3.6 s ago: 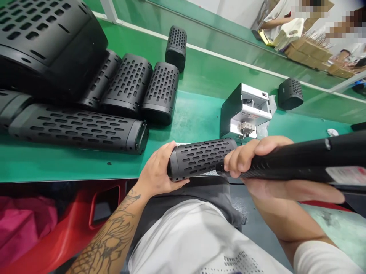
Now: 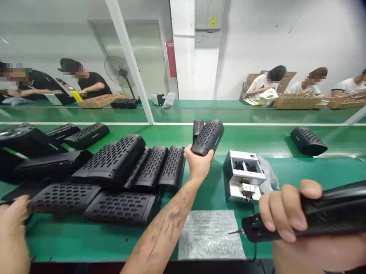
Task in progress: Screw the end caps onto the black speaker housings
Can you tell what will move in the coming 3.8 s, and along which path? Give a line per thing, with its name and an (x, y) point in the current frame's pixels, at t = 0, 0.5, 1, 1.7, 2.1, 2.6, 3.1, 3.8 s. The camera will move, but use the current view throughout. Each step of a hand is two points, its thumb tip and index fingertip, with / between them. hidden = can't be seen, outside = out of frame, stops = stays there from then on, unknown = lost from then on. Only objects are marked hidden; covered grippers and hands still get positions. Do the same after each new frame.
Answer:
black electric screwdriver: hidden hidden (325, 184) (269, 177) (282, 189) (315, 266) (297, 254) (276, 180)
black slotted speaker housing: (208, 138) (221, 131) (226, 140) stops
black slotted speaker housing: (198, 127) (198, 127) (201, 152) (209, 231) stops
left hand: (208, 152)/(190, 145) (215, 137)/(208, 133) unknown

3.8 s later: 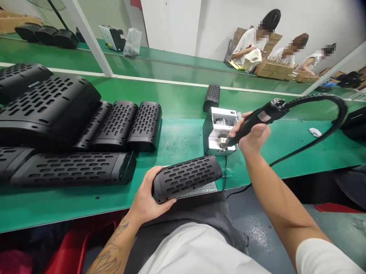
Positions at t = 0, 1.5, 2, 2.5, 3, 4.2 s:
black electric screwdriver: (256, 122) (272, 119) (260, 121) (287, 145) (233, 191) (265, 173)
black slotted speaker housing: (188, 178) (168, 185) (176, 184) (188, 179) stops
left hand: (171, 194)/(162, 168) (139, 193)/(136, 174) (159, 202)/(148, 170) (168, 198)/(156, 169) (172, 199)/(159, 169) (170, 198)/(160, 170)
right hand: (267, 123)/(245, 119) (305, 112)/(267, 112) (271, 121)/(241, 122) (338, 172)/(274, 131) (244, 200)/(218, 179) (299, 175)/(256, 156)

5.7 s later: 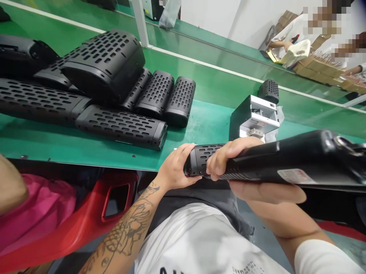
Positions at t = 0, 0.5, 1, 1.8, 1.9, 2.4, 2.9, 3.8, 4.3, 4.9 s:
black electric screwdriver: hidden hidden outside (348, 126) outside outside (344, 160) (308, 114) (311, 119) outside
black slotted speaker housing: (207, 159) (201, 160) (202, 170) (215, 161) (214, 155) (216, 156) (214, 155) (218, 155) (214, 158) (216, 157)
left hand: (199, 174)/(195, 144) (197, 171)/(194, 145) (197, 200)/(190, 178) (208, 168)/(223, 154) (214, 164)/(218, 144) (216, 167)/(218, 143) (216, 169)/(216, 143) (217, 167)/(219, 143) (195, 169)/(191, 139) (196, 169)/(192, 140)

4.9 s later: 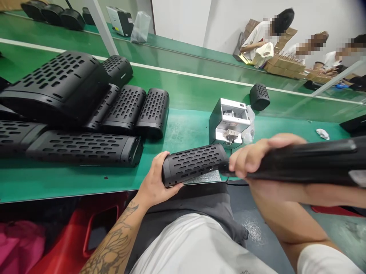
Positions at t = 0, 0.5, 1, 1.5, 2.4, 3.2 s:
black electric screwdriver: (300, 162) (254, 157) (245, 157) (241, 159) (267, 115) hidden
black slotted speaker housing: (195, 164) (194, 164) (194, 164) (194, 164) (194, 165) (186, 167)
left hand: (178, 179)/(167, 151) (179, 181)/(168, 151) (180, 182)/(167, 150) (182, 182)/(168, 150) (179, 180)/(169, 153) (184, 184)/(171, 154)
right hand: (353, 173)/(275, 139) (280, 183)/(223, 157) (257, 187)/(217, 163) (261, 187)/(212, 166) (280, 116)/(253, 114) unknown

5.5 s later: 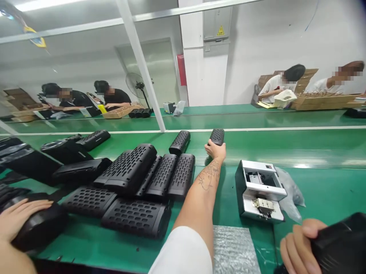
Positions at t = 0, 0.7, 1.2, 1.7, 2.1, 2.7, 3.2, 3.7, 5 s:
black electric screwdriver: hidden (341, 207) (300, 202) outside outside outside (304, 203) (301, 207) outside
black slotted speaker housing: (216, 139) (226, 149) stops
black slotted speaker housing: (180, 142) (188, 136) (211, 197) (225, 250) (226, 249) (228, 250) (226, 241) (223, 245) (224, 248)
left hand: (231, 141)/(225, 136) (197, 133)/(187, 133) (194, 215)/(203, 173) (206, 271)/(220, 229) (208, 270)/(222, 230) (210, 271)/(222, 229) (209, 261)/(219, 228) (204, 264)/(192, 220) outside/(194, 226)

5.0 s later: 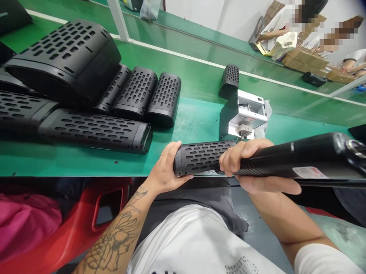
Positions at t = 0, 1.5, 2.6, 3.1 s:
black electric screwdriver: (295, 161) (294, 114) (245, 168) (238, 184)
black slotted speaker housing: (205, 158) (205, 158) (193, 158) (190, 160)
right hand: (298, 192)/(245, 159) (313, 111)/(277, 111) (286, 215)/(206, 158) (203, 241)/(189, 184)

